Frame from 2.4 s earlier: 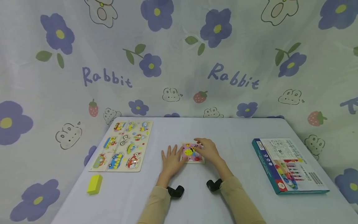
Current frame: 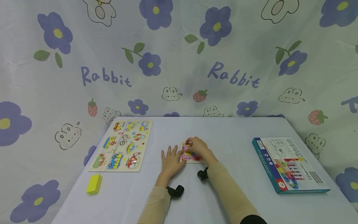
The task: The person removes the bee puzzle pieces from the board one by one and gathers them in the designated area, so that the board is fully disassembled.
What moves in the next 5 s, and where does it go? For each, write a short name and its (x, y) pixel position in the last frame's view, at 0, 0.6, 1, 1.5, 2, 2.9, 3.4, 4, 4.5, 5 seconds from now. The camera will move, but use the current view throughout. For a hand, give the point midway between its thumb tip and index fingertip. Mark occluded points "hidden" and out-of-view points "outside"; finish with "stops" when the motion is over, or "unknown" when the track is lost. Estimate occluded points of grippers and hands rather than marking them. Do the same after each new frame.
pink corner puzzle piece with orange mark: (187, 146) (186, 146) (187, 145) (188, 143) (197, 139) (211, 143) (211, 144) (211, 144) (211, 144) hidden
right hand: (182, 149) (182, 149) (182, 148) (183, 145) (194, 140) (211, 143) (211, 145) (211, 145) (211, 143) (202, 139)

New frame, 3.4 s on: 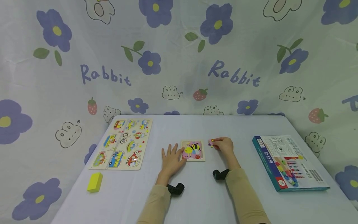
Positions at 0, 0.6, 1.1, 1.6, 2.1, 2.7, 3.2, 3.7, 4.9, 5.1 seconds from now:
right hand: (211, 143) (212, 144) (212, 141) (203, 138) (196, 139) (189, 141) (186, 145) (184, 147) (188, 144) (189, 143)

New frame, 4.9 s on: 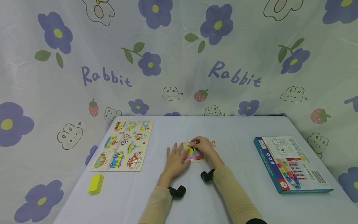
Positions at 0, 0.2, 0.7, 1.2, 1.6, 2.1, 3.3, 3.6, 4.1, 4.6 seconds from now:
pink edge puzzle piece with red marks: (193, 144) (194, 144) (194, 143) (193, 144) (194, 143) (193, 143) (193, 141) (197, 138) (211, 138) (222, 143)
left hand: (187, 157) (193, 161) stops
right hand: (189, 145) (189, 145) (189, 144) (190, 144) (190, 144) (190, 144) (191, 142) (196, 138) (211, 136) (223, 141)

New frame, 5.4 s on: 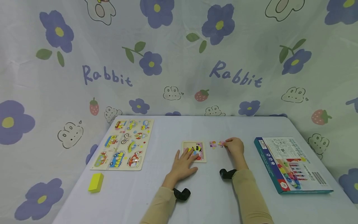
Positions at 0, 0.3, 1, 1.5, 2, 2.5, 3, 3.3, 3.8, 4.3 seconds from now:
pink corner puzzle piece with bee stripes: (200, 146) (200, 146) (200, 146) (200, 146) (199, 146) (199, 146) (198, 145) (197, 145) (205, 141) (220, 140)
right hand: (223, 143) (224, 143) (207, 140) (198, 145) (195, 149) (195, 149) (194, 146) (194, 147) (204, 139) (221, 138)

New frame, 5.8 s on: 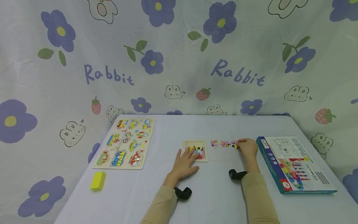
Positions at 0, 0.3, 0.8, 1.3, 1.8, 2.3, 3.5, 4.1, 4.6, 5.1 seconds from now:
puzzle piece with yellow bee face: (191, 149) (191, 149) (191, 149) (191, 149) (191, 149) (191, 149) (190, 149) (197, 143) (212, 144) (216, 150)
right hand: (236, 144) (236, 143) (220, 138) (204, 139) (195, 142) (187, 147) (186, 150) (193, 143) (209, 143) (216, 148)

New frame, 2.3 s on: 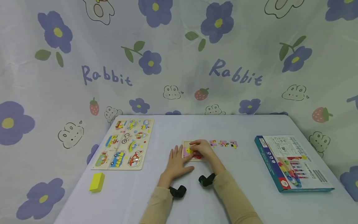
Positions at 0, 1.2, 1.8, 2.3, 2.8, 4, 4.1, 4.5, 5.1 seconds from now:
puzzle piece with yellow bee face: (189, 150) (189, 149) (196, 143) (211, 144) (215, 149) stops
right hand: (186, 147) (185, 150) (192, 143) (207, 143) (215, 148) (212, 145) (210, 144) (198, 144) (192, 151)

